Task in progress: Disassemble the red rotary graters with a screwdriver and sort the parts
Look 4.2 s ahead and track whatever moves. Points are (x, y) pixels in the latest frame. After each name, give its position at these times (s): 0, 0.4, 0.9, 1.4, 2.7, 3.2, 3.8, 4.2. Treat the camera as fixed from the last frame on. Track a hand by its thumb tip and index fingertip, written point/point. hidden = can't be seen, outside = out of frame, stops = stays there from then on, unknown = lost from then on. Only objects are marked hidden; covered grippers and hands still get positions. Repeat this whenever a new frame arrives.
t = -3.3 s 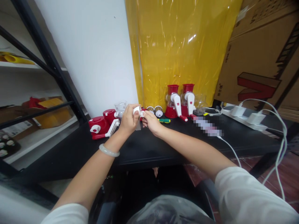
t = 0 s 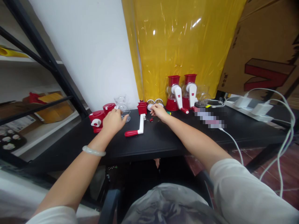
white crank handle with red grip: (142, 124) (141, 123) (141, 122) (141, 121) (140, 122) (143, 120) (143, 120) (143, 118)
left hand: (128, 116)/(123, 115) (144, 126)/(142, 122) (147, 119)/(147, 120) (147, 118)/(145, 120) (146, 119)/(145, 123) (145, 119)/(145, 122) (147, 119)/(145, 122) (145, 118)/(144, 119)
right hand: (152, 108)/(151, 109) (148, 116)/(147, 117) (147, 117)/(146, 116) (147, 117)/(146, 116) (146, 119)/(145, 119) (154, 118)/(153, 117) (153, 117)/(153, 117) (148, 116)/(147, 108)

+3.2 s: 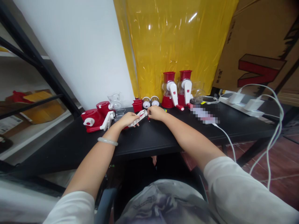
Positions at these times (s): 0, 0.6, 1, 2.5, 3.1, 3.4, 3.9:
white crank handle with red grip: (138, 118) (138, 119) (137, 116) (140, 116) (143, 116) (145, 117) (148, 117)
left hand: (140, 118)/(140, 121) (142, 118)/(140, 121) (140, 116)/(139, 118) (143, 119)/(143, 115) (146, 122)/(142, 114) (146, 124)/(145, 109) (146, 122)/(145, 108)
right hand: (149, 116)/(149, 116) (148, 115)/(148, 115) (143, 114)/(142, 106) (143, 115)/(144, 108) (146, 120)/(144, 115) (148, 122)/(144, 119) (145, 114)/(143, 114)

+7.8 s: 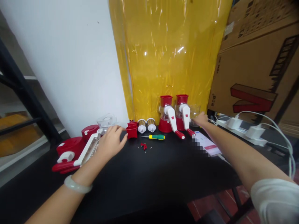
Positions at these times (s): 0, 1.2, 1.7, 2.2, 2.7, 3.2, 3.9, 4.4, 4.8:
clear plastic grater housing: (195, 114) (121, 140) (127, 139) (130, 138) (133, 137) (138, 140) (143, 141) (140, 140) (139, 142)
green and yellow screwdriver: (155, 137) hidden (150, 138) (154, 136) (162, 124) (167, 122) (169, 123) (168, 123) (164, 127)
left hand: (126, 134)/(125, 132) (126, 140)/(120, 128) unknown
right hand: (190, 119)/(199, 115) (128, 148)/(121, 121) (152, 137)/(154, 135) (157, 138)/(159, 136) (164, 123)/(166, 123) (173, 116)/(174, 121) (175, 118)/(175, 120) (175, 118)/(175, 121) (171, 121)/(171, 124)

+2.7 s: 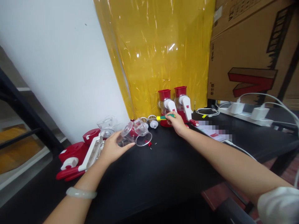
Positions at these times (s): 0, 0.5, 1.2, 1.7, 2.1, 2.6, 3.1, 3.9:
clear plastic grater housing: (135, 133) (141, 136) (146, 136) (143, 136) (143, 137) stops
green and yellow screwdriver: (163, 118) (168, 115) (170, 116) (169, 116) (166, 120) (166, 121) stops
left hand: (134, 142)/(127, 132) (138, 145)/(131, 134) (144, 146)/(136, 134) (140, 146)/(132, 135) (139, 148)/(134, 137) (139, 149)/(133, 138) stops
right hand: (165, 116)/(167, 116) (173, 107)/(175, 113) (176, 110)/(176, 112) (176, 110)/(176, 112) (172, 113)/(173, 116) (172, 113)/(172, 117) (169, 111)/(170, 117) (169, 111)/(171, 117)

